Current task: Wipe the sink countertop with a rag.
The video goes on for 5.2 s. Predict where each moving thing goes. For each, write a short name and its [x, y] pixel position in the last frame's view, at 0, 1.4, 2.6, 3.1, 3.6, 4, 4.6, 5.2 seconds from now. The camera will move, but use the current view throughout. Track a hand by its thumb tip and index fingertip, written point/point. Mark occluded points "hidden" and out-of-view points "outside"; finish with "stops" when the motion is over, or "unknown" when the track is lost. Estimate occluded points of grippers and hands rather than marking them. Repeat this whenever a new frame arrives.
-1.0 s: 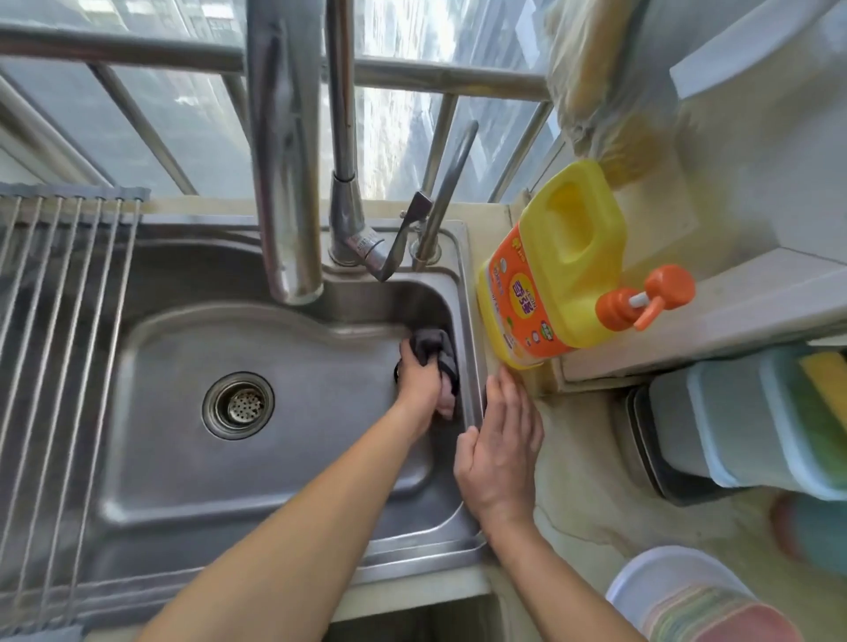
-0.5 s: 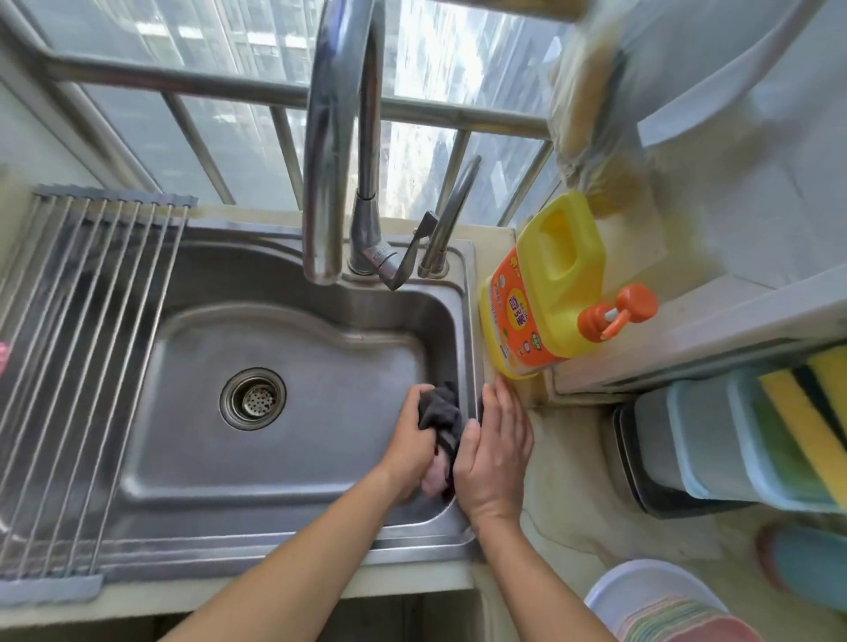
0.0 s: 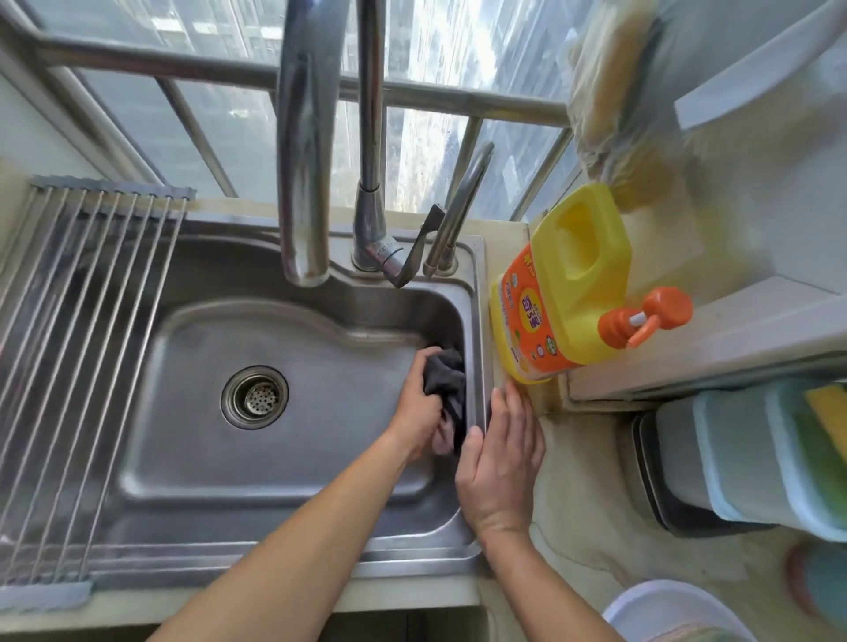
dark gray and pink rag: [446, 396] [437, 420] [471, 328] [464, 378] [445, 478] [404, 526] [426, 370] [417, 488]
left hand: [438, 403]/[448, 359] [433, 398]/[428, 381] [469, 303]/[463, 304] [466, 354]/[464, 341] [462, 476]/[471, 456] [420, 530]/[437, 515] [422, 350]/[416, 341] [415, 478]/[419, 489]

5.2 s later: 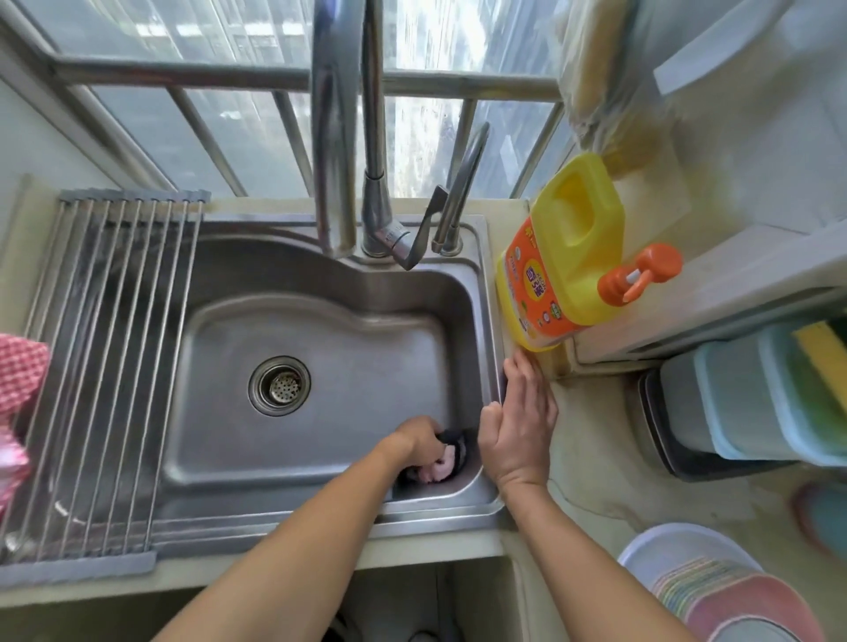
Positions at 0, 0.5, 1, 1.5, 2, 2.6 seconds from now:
dark gray and pink rag: [439, 458] [402, 306] [457, 296] [474, 398] [277, 454] [116, 437]
left hand: [436, 449]/[441, 459] [363, 300]/[358, 297] [450, 284]/[447, 277] [469, 393]/[481, 375] [272, 437]/[281, 416] [20, 444]/[20, 407]
right hand: [493, 405]/[503, 363] [494, 406]/[504, 364] [490, 409]/[506, 364] [500, 409]/[504, 365] [486, 413]/[504, 392] [228, 441]/[216, 446]

